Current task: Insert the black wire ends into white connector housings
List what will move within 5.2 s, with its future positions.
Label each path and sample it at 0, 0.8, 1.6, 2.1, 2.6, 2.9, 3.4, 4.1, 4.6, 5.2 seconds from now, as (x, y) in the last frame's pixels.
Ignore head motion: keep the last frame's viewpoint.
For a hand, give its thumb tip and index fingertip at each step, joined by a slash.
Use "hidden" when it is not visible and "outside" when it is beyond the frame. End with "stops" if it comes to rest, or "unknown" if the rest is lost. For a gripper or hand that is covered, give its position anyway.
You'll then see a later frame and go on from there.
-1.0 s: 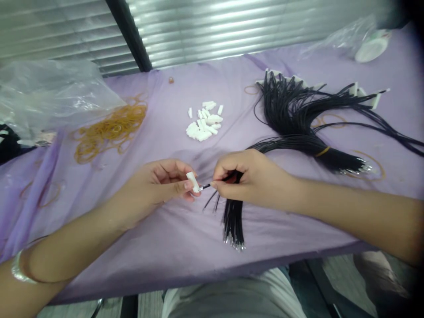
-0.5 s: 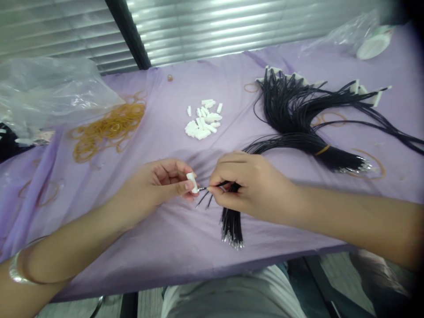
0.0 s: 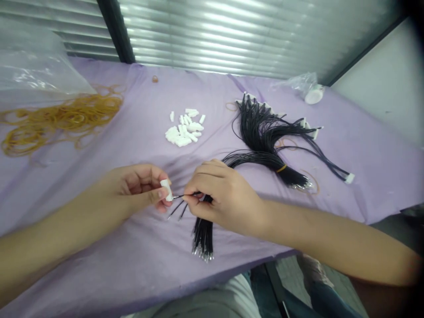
white connector housing: (167, 189) (167, 192) (167, 195) (167, 191) (167, 196) (168, 197) (157, 187) (155, 174) (165, 195) (167, 198)
black wire with metal tip: (180, 196) (175, 198) (176, 202) (175, 196) (178, 199) (178, 200) (178, 177) (177, 169) (175, 184) (174, 187)
black wire with metal tip: hidden hidden hidden hidden hidden hidden (172, 197) (176, 206) (176, 190) (183, 183)
left hand: (174, 194)/(167, 191) (178, 198)/(169, 191) (175, 196)/(168, 192) (173, 195)/(175, 180) (171, 203)/(169, 198) (174, 201)/(170, 199) (163, 195)/(159, 184) (159, 178)/(158, 174) (176, 198)/(172, 198) (174, 200)/(170, 194)
right hand: (186, 199)/(187, 197) (184, 200)/(186, 204) (182, 197)/(190, 205) (176, 200)/(178, 199) (181, 197)/(182, 200) (182, 197)/(181, 202) (191, 184)/(185, 168) (187, 198)/(187, 195) (190, 191)/(187, 188) (193, 190)/(191, 187)

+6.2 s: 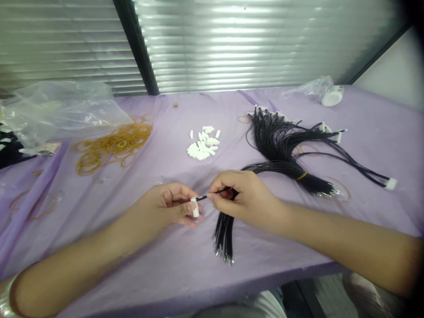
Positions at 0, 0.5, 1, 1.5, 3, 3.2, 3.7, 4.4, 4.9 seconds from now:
white connector housing: (195, 208) (196, 207) (196, 207) (197, 208) (190, 199) (190, 200) (191, 203) stops
black wire with metal tip: (201, 199) (201, 197) (200, 197) (200, 198) (201, 189) hidden hidden hidden hidden
black wire with metal tip: (206, 196) (204, 197) (203, 197) (203, 197) (206, 187) hidden hidden hidden hidden
black wire with metal tip: hidden hidden hidden hidden (212, 177) (203, 191) (198, 194) stops
left hand: (202, 206)/(198, 204) (202, 204)/(200, 205) (203, 202)/(203, 204) (201, 206)/(201, 205) (198, 198)/(200, 186) (198, 200)/(199, 188) (199, 203)/(203, 192) (201, 203)/(206, 193) (202, 207)/(207, 198)
right hand: (214, 197)/(210, 198) (210, 199)/(206, 200) (208, 196)/(205, 197) (208, 197)/(204, 199) (222, 180)/(220, 183) (211, 192)/(212, 193) (204, 196)/(208, 196) (201, 199)/(206, 197) (203, 198)/(204, 198)

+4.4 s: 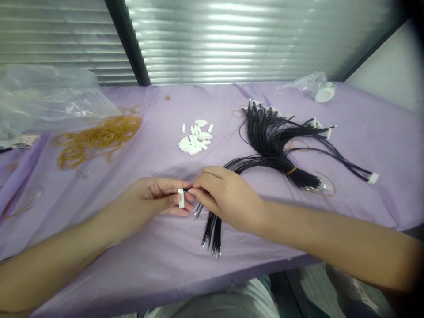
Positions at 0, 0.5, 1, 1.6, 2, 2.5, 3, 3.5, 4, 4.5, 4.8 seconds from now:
white connector housing: (182, 198) (181, 200) (184, 202) (184, 196) (181, 191) (179, 188) (181, 192) stops
black wire with metal tip: (187, 190) (187, 191) (192, 193) (188, 190) (186, 183) (192, 175) (192, 180) (193, 181) stops
left hand: (190, 199)/(197, 189) (191, 202)/(197, 194) (187, 207)/(193, 188) (190, 200)/(185, 193) (186, 193)/(183, 187) (184, 189)/(184, 177) (185, 194)/(183, 185) (188, 195)/(184, 189) stops
right hand: (190, 194)/(196, 193) (192, 193)/(194, 193) (200, 197)/(198, 198) (194, 195)/(194, 197) (198, 198)/(190, 188) (204, 195)/(206, 192) (202, 195)/(200, 197) (202, 200)/(201, 203) stops

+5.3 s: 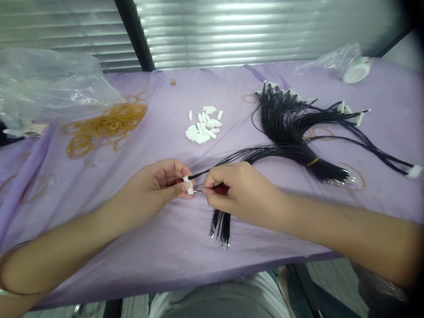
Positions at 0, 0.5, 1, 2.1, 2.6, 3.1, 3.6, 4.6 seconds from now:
white connector housing: (189, 185) (189, 185) (188, 181) (192, 202) (193, 200) (196, 202) (196, 200) (194, 198)
black wire with metal tip: (200, 191) (198, 191) (196, 187) (200, 202) (199, 199) (203, 199) (204, 197) hidden
black wire with metal tip: hidden hidden hidden hidden hidden hidden (211, 212) (207, 194)
left hand: (196, 186)/(192, 181) (195, 185)/(190, 180) (195, 188)/(192, 174) (191, 204)/(195, 202) (192, 205)/(197, 200) (187, 201)/(199, 197) (185, 198)/(199, 195) (185, 198)/(198, 194)
right hand: (211, 192)/(211, 195) (204, 190)/(202, 193) (202, 186)/(202, 190) (207, 199)/(200, 203) (205, 198)/(200, 202) (218, 208)/(205, 200) (214, 212)/(209, 211) (216, 189)/(214, 187)

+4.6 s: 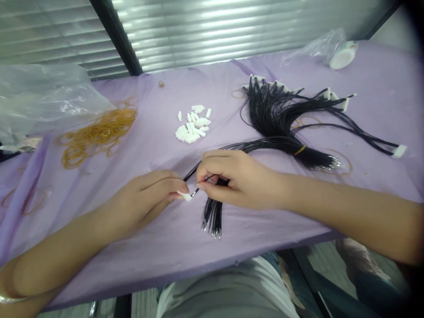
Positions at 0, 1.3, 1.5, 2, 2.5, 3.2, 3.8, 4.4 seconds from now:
white connector housing: (185, 195) (183, 195) (185, 195) (185, 192) (173, 175) (178, 186) (174, 182) (180, 191)
black wire with metal tip: (196, 191) (193, 192) (194, 192) (193, 191) (188, 173) (189, 186) (186, 184) (195, 193)
black wire with metal tip: hidden hidden hidden hidden hidden (191, 198) (190, 193) (196, 177)
left hand: (177, 197)/(188, 192) (177, 195)/(186, 191) (178, 196)/(187, 193) (178, 191)/(187, 189) (177, 175)/(175, 180) (183, 182)/(184, 189) (186, 185)/(184, 187) (189, 193)/(187, 196)
right hand: (204, 185)/(203, 183) (197, 187)/(197, 188) (196, 186)/(197, 187) (196, 185)/(193, 185) (208, 201)/(210, 201) (202, 192)/(203, 192) (204, 189)/(200, 190) (203, 179)/(205, 179)

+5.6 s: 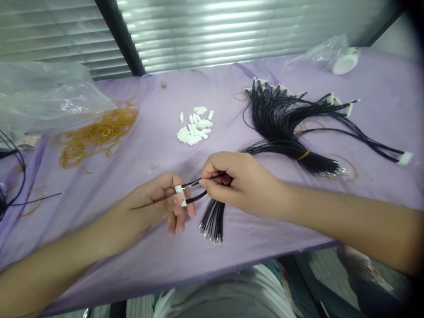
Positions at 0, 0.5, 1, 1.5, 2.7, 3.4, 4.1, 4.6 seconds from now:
black wire with metal tip: (197, 182) (196, 182) (193, 184) (194, 188) (191, 185) (188, 189) (190, 186) (195, 185)
left hand: (190, 199)/(188, 200) (189, 195)/(185, 202) (188, 196)/(185, 204) (191, 198)/(190, 208) (189, 197)/(187, 203) (191, 197)/(186, 210) (188, 190)/(185, 202) (186, 198)/(179, 194)
right hand: (208, 186)/(206, 185) (209, 186)/(206, 186) (208, 184)/(205, 184) (203, 189)/(204, 189) (198, 184)/(197, 185) (196, 187)/(197, 188) (201, 190)/(196, 182) (204, 188)/(205, 185)

